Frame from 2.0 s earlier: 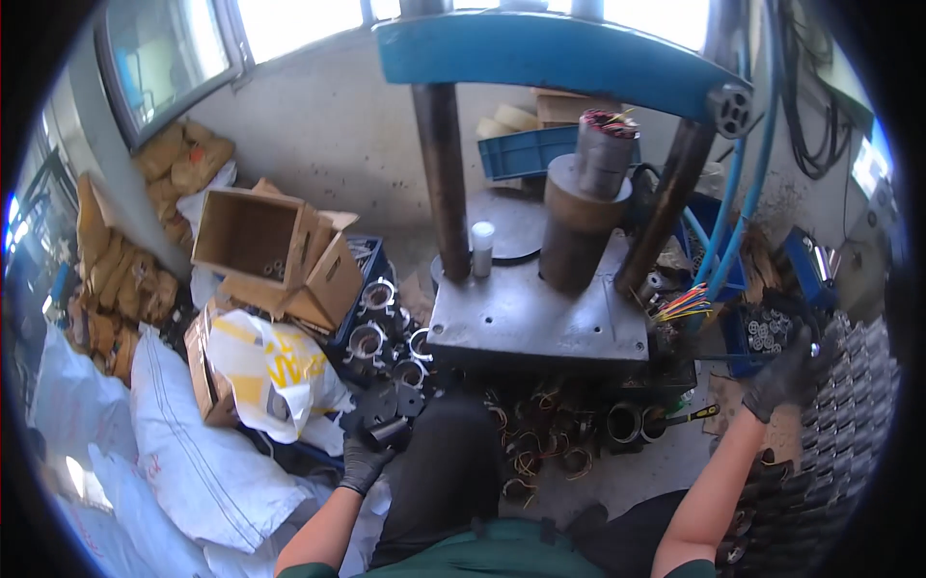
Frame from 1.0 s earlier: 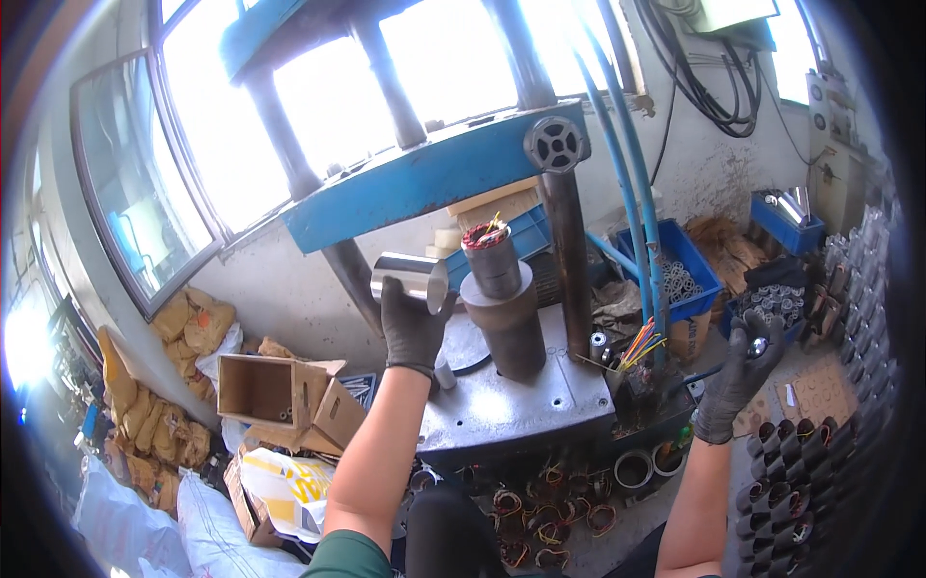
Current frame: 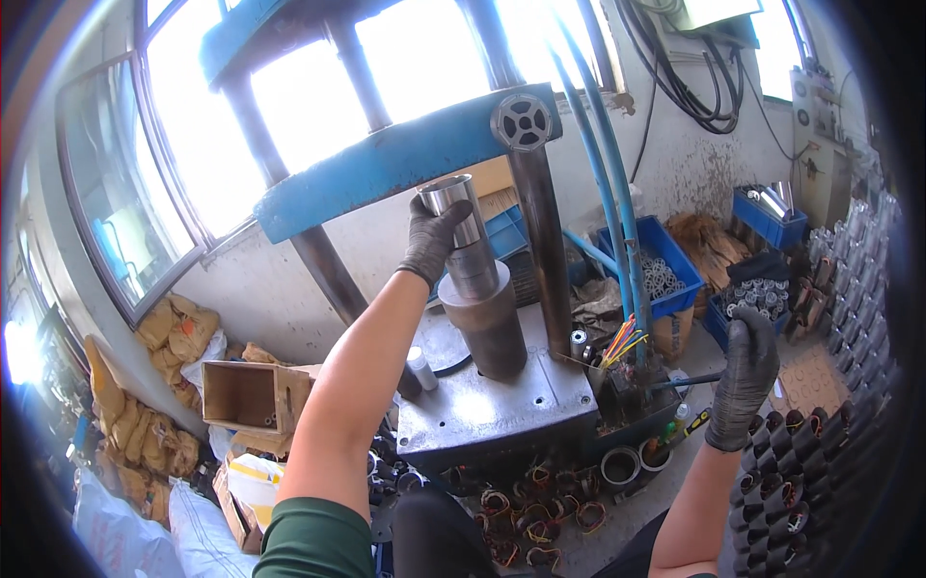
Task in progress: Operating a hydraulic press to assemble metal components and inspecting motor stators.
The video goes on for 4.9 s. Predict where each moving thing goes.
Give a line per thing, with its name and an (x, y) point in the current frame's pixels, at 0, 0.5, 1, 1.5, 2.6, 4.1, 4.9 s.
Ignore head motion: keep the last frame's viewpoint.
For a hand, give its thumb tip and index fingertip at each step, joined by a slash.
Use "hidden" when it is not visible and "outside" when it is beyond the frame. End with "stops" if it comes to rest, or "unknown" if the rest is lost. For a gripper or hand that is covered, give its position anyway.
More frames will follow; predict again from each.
shiny steel motor sleeve: (451, 211) (453, 211) (458, 215) (461, 213) (464, 217) (466, 225) (470, 234)
blue press lever with ball knob: (697, 380) (691, 383) (686, 391) (678, 434) (673, 442) stops
left hand: (468, 205)/(438, 194) (470, 209)/(438, 195) (486, 250)/(450, 229) (493, 251)/(456, 227) (494, 248)/(456, 228) (495, 251)/(452, 220) (485, 242)/(461, 231)
right hand: (739, 323)/(737, 316) (732, 326)/(729, 319) (719, 346)/(716, 330) (702, 510)/(706, 501) (693, 514)/(705, 510) (690, 520)/(699, 513) (695, 515)/(705, 506)

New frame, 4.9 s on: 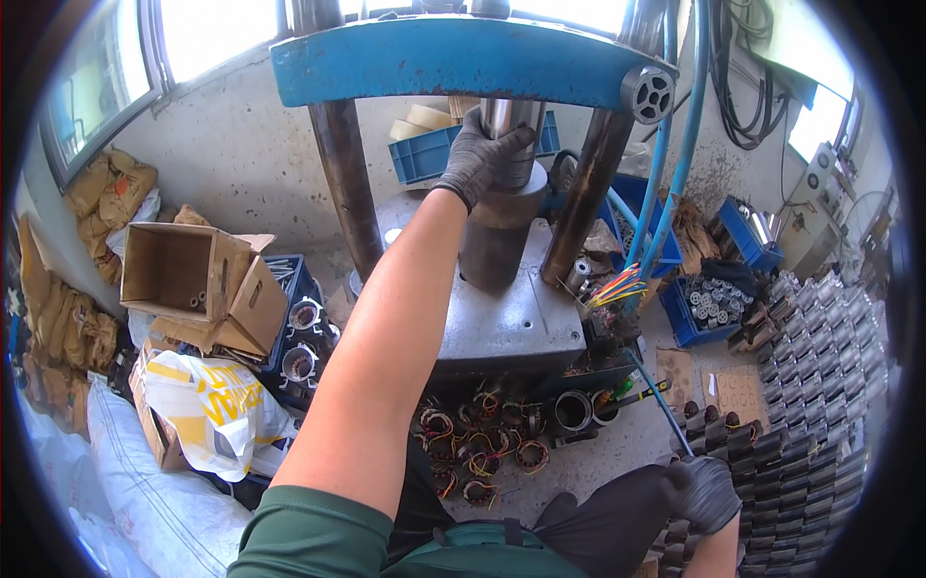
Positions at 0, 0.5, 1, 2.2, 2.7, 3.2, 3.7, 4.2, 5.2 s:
shiny steel motor sleeve: (512, 120) (510, 125) (510, 129) (510, 131) (512, 133) (457, 292) (464, 295) (431, 275) (486, 287)
grey cylindrical metal spacer: (511, 173) (510, 175) (509, 175) (509, 174) (513, 179) (492, 338) (493, 343) (479, 331) (512, 151)
blue press lever with ball knob: (663, 406) (667, 399) (667, 397) (690, 365) (682, 319) (677, 375) (689, 391) stops
left hand: (534, 133)/(496, 113) (534, 135)/(496, 120) (535, 137)/(497, 122) (536, 140)/(496, 115) (539, 153)/(493, 116) (458, 302)/(474, 277) (468, 308)/(477, 280) (430, 285)/(437, 260) (514, 331)/(477, 264)
right hand: (667, 482)/(675, 475) (681, 469)/(679, 454) (683, 463)/(683, 451) (738, 340)/(739, 330) (724, 228)/(730, 236) (705, 388)/(719, 353) (473, 374)/(515, 290) (466, 373)/(502, 304) (509, 263)/(523, 220)

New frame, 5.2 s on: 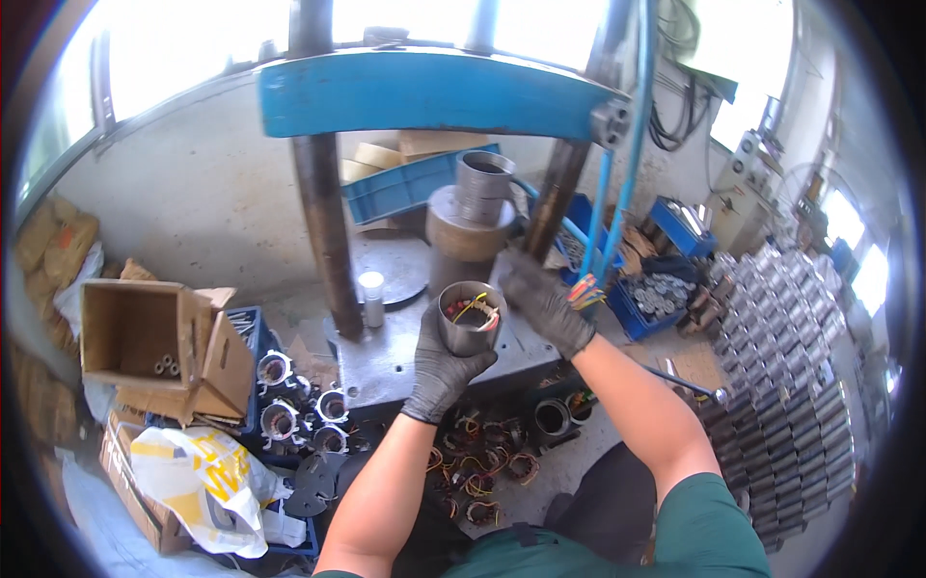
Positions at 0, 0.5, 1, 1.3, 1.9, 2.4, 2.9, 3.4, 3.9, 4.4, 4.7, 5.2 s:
shiny steel motor sleeve: (469, 318) (608, 396) (723, 483) (720, 485) hidden hidden hidden hidden hidden hidden hidden hidden
wound motor stator with wires: (469, 309) (617, 393) (727, 480) (726, 481) hidden hidden hidden hidden hidden hidden hidden hidden
wound motor stator with wires: hidden hidden hidden hidden hidden (490, 451) (501, 440) (529, 364) (534, 364) (532, 365) stops
left hand: (502, 354)/(455, 297) (511, 387)/(496, 391) (508, 438)/(520, 422) (510, 441)/(519, 425) (513, 392)/(509, 376) (514, 391)/(510, 370) (498, 363)/(494, 341) (527, 377)/(504, 350) (520, 368)/(513, 352) (520, 381)/(531, 355) (531, 380)/(509, 344) (532, 373)/(507, 346)
right hand: (491, 293)/(499, 252) (626, 404)/(621, 401) (723, 481)/(713, 486) (727, 485)/(712, 492) (579, 426)/(575, 421) (481, 458)/(480, 445) (515, 442)/(507, 426) (552, 375)/(531, 353) (555, 361)/(531, 352) (546, 374)/(526, 352) stops

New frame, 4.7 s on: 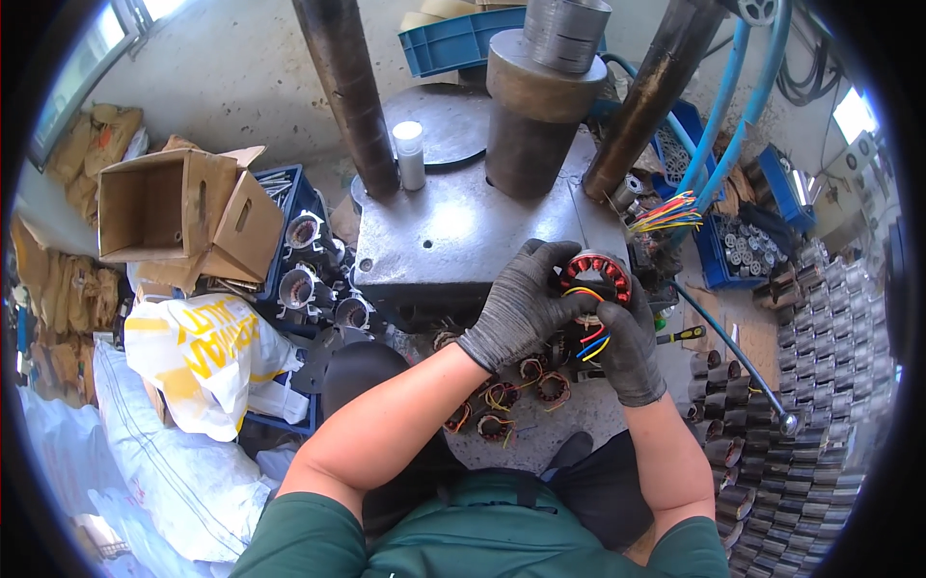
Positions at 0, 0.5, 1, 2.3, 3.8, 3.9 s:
wound motor stator with wires: (595, 282) (592, 291) (602, 297) (569, 266) outside outside
left hand: (588, 300)/(572, 245) (591, 292)/(569, 247) (596, 338)/(601, 246) (508, 234)/(601, 274) (572, 10)/outside (571, 10)/outside
right hand: (608, 304)/(598, 259) (601, 307)/(600, 264) (622, 305)/(598, 264) (638, 317)/(623, 276) (566, 335)/(575, 303) (566, 336)/(574, 304)

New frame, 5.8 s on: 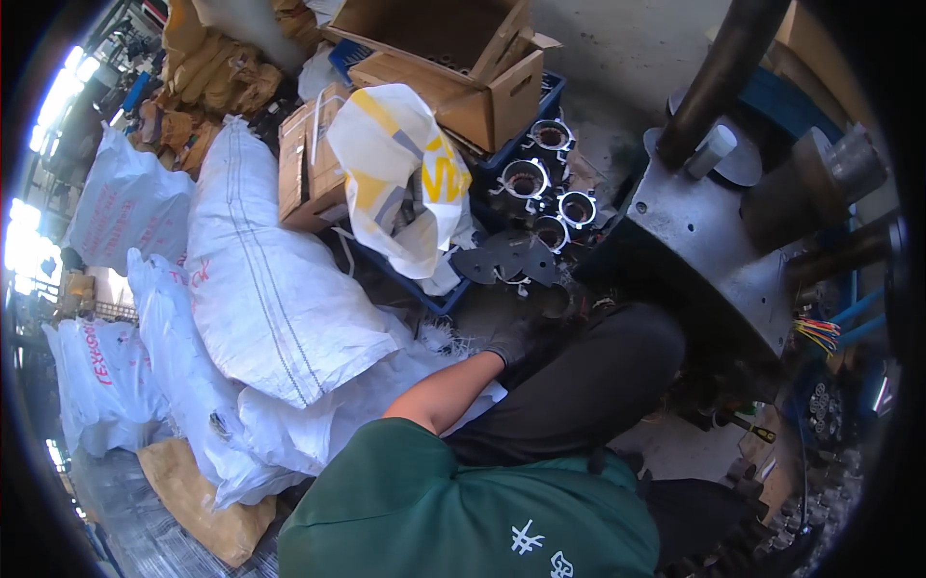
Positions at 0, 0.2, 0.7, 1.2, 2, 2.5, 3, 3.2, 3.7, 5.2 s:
blue press lever with ball knob: hidden hidden (810, 422) (823, 408) (825, 410) (825, 417) (823, 437) (822, 438) (793, 436) (769, 457)
shiny steel motor sleeve: hidden hidden (514, 311) (741, 156) hidden hidden hidden hidden hidden hidden
left hand: (545, 335)/(540, 318) (553, 325)/(545, 312) (509, 308)/(499, 295) (758, 193)/(735, 141) unknown

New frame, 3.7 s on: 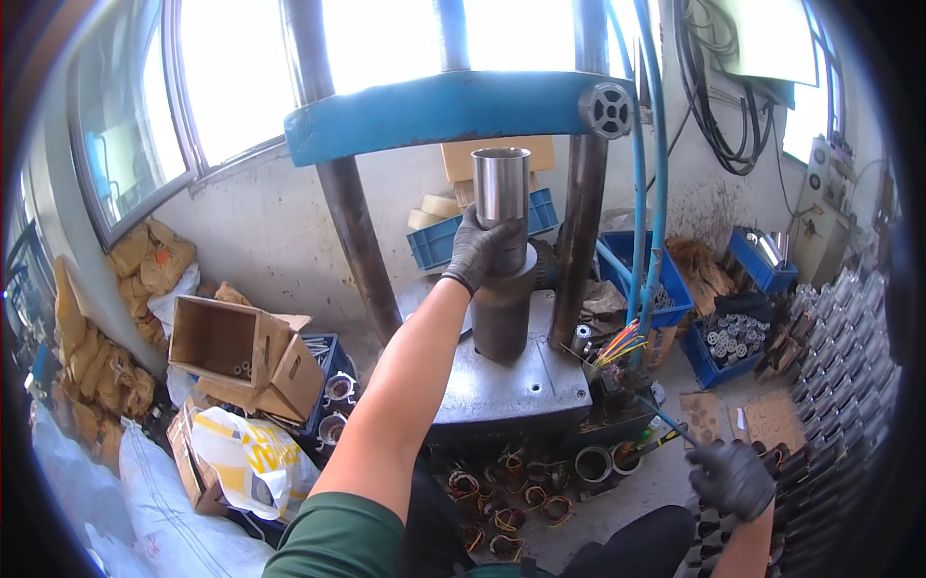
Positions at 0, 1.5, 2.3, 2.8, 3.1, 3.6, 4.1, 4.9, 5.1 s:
blue press lever with ball knob: (668, 420) (668, 447) (677, 389) (666, 449) (665, 447) (666, 448) (668, 438) stops
shiny steel motor sleeve: (501, 185) (504, 186) (505, 187) (507, 191) (507, 195) (506, 204) (506, 210) stops
right hand: (697, 471)/(697, 458) (681, 515)/(683, 510) (731, 349)/(723, 337) (674, 519)/(681, 517) (672, 519)/(681, 516) (675, 516)/(681, 506) (687, 505)/(685, 493) (694, 496)/(689, 485) (698, 489)/(694, 476)

